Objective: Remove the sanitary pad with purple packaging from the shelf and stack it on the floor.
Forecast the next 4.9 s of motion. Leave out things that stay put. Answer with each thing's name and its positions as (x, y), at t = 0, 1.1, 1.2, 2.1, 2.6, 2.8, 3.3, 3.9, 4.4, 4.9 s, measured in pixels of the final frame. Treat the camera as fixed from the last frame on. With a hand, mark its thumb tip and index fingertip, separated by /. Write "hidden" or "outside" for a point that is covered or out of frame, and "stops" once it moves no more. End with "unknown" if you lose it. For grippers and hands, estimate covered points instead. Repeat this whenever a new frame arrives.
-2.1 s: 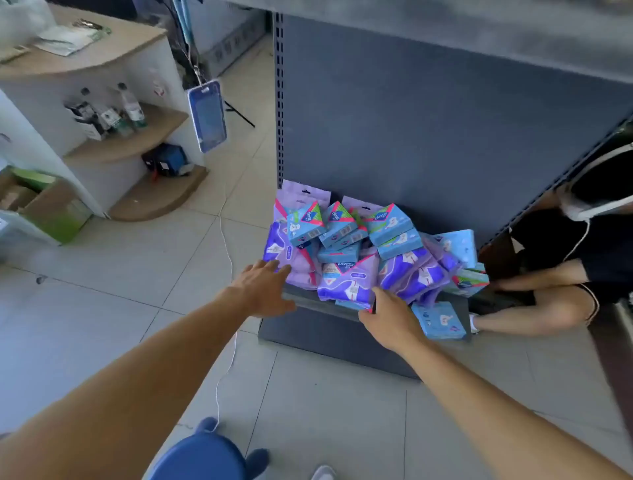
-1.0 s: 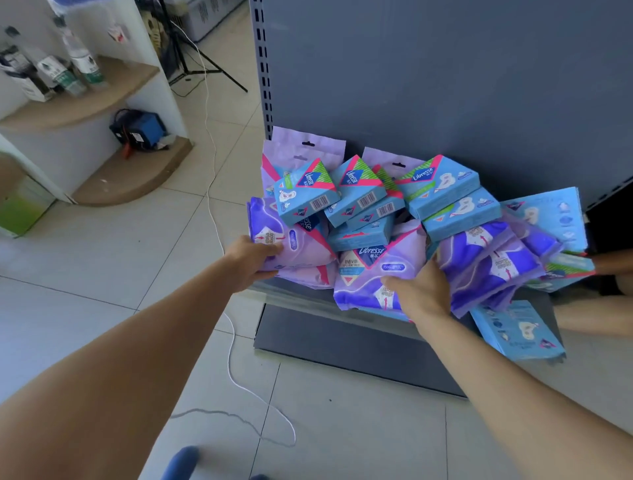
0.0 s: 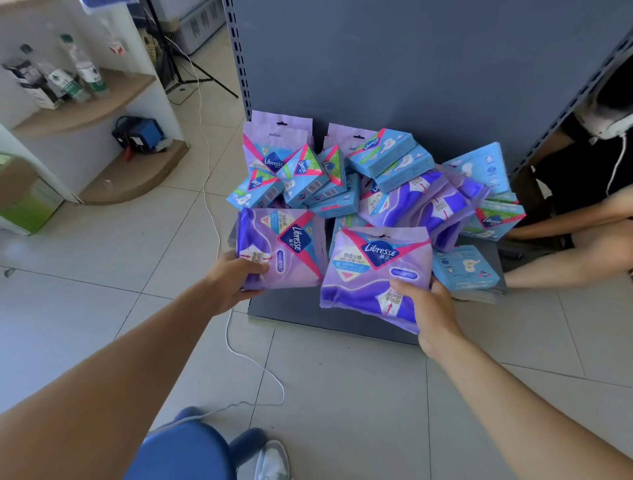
purple Libresse pad pack: (282, 248) (370, 372) (381, 379) hidden hidden hidden outside stops
purple Libresse pad pack: (378, 273) (406, 323) (420, 331) outside outside outside outside stops
left hand: (270, 267)/(266, 257) (370, 380)/(359, 353) (357, 353)/(347, 330) (509, 457)/(507, 434) (483, 479)/(491, 467) outside/(488, 478) (484, 462)/(490, 438) (341, 356)/(337, 344) (249, 249)/(243, 231) (271, 212)/(258, 194)
right hand: (389, 280)/(402, 275) (418, 348)/(425, 335) (429, 358)/(437, 344) outside outside outside outside (409, 449)/(409, 456) (321, 285)/(321, 284) (293, 223)/(309, 232)

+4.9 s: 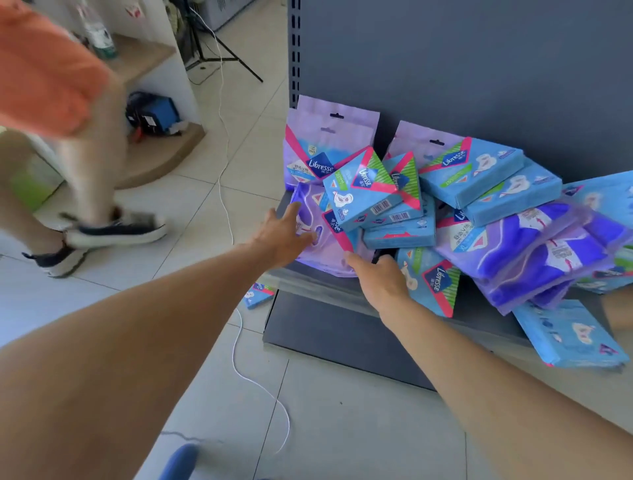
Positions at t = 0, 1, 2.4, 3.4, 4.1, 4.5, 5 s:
purple Libresse pad pack: (321, 233) (360, 280) (522, 447) outside outside outside outside
purple Libresse pad pack: hidden (327, 300) (444, 402) hidden hidden hidden hidden
left hand: (316, 233)/(299, 205) (351, 251)/(318, 223) (448, 430)/(450, 399) outside outside outside outside
right hand: (347, 253)/(364, 264) (393, 268)/(398, 257) outside outside outside outside outside

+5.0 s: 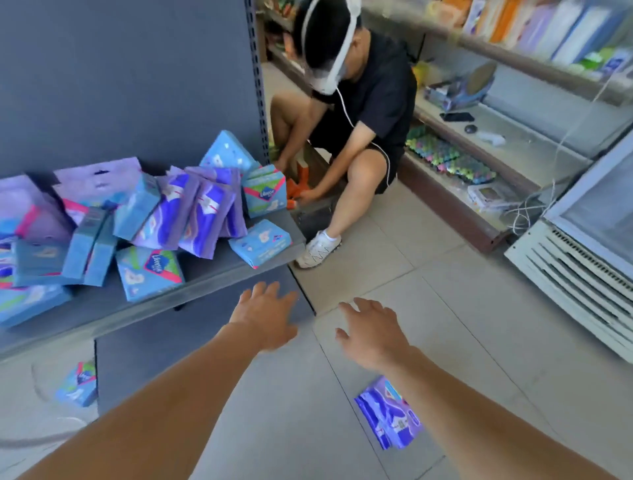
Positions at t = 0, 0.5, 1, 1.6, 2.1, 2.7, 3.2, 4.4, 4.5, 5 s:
pair of purple Libresse pad packs: (188, 213) (188, 213) (188, 213) (188, 208) (186, 212) (201, 193) (247, 227) (349, 429) stops
left hand: (296, 320)/(295, 286) (135, 289)/(125, 240) (165, 255)/(143, 216) (165, 241)/(162, 202) (152, 260)/(166, 221) (183, 222)/(184, 217) (220, 248)/(203, 209) (327, 435)/(349, 402) (329, 438)/(350, 406) (334, 437)/(348, 409)
right hand: (338, 325)/(340, 303) (219, 283)/(230, 269) (188, 219)/(206, 209) (170, 185)/(212, 182) (182, 203)/(206, 202) (224, 214)/(229, 212) (261, 249)/(276, 227) (340, 448)/(361, 432) (341, 451)/(362, 436) (346, 452)/(364, 443)

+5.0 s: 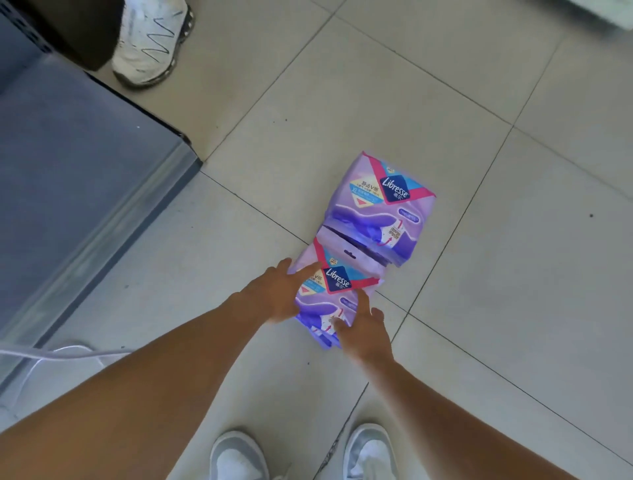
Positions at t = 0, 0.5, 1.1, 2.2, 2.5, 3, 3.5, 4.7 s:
pair of purple Libresse pad packs: (334, 286) (328, 334) stops
left hand: (309, 306)/(315, 259) outside unknown
right hand: (335, 315)/(355, 289) (101, 101)/(155, 57) unknown

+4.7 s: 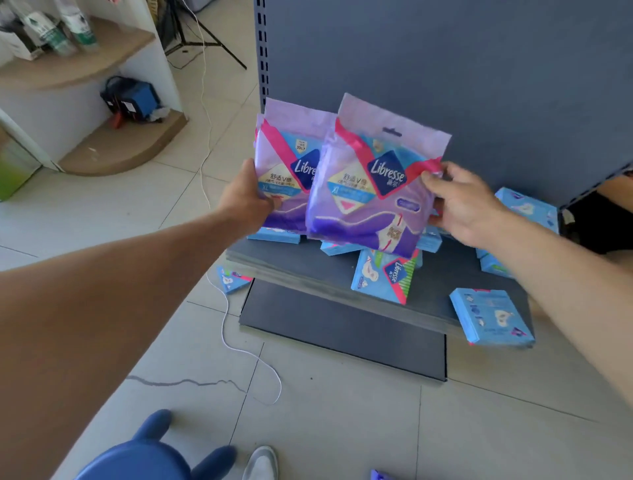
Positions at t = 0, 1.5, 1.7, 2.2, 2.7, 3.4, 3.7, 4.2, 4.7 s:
purple Libresse pad pack: (376, 180) outside outside outside outside outside stops
left hand: (280, 202)/(271, 176) outside outside outside outside outside outside/(488, 444) (273, 308)/(282, 255) (255, 226)/(258, 189)
right hand: (419, 176)/(424, 177) outside outside outside outside outside outside (350, 346)/(355, 320) (320, 244)/(326, 223)

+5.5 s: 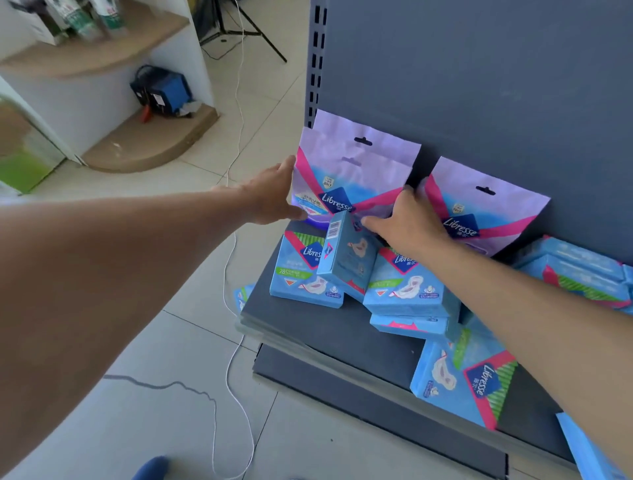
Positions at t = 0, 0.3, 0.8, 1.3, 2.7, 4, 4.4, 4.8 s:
pair of purple Libresse pad packs: (349, 180) (355, 176) (371, 139) (420, 252) outside outside outside outside
left hand: (308, 212)/(300, 162) (314, 192)/(315, 156) (316, 162)/(313, 118) (342, 239)/(346, 119) outside outside outside outside
right hand: (360, 217)/(394, 205) (368, 202)/(401, 188) (384, 174)/(420, 142) (458, 249)/(569, 193) outside outside outside outside

